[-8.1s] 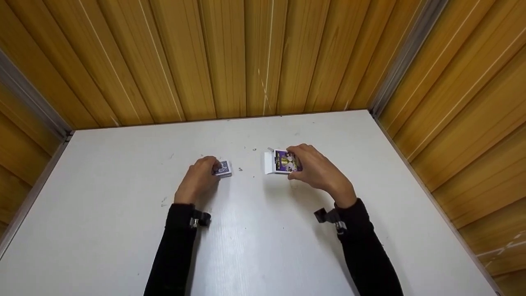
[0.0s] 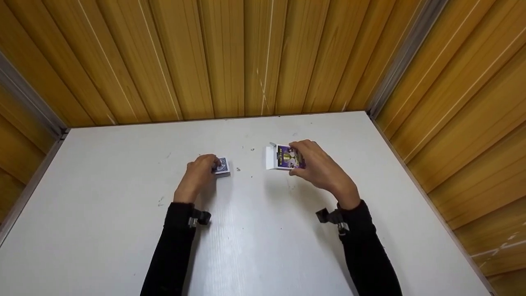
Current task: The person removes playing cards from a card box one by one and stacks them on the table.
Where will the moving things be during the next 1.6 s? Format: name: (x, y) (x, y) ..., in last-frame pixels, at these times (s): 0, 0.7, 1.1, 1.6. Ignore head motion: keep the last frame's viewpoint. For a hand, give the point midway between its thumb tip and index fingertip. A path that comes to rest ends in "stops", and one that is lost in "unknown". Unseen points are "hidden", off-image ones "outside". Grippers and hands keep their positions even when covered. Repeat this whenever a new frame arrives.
left hand: (217, 171) (220, 175) (221, 171) (248, 153)

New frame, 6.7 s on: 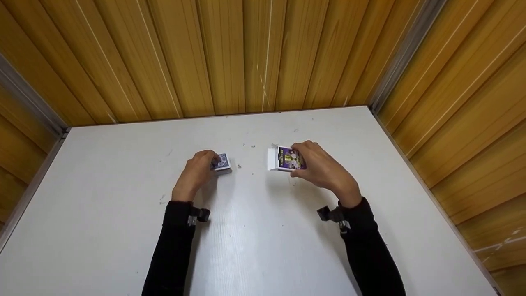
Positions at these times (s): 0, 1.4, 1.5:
left hand: (219, 168) (224, 169) (228, 162)

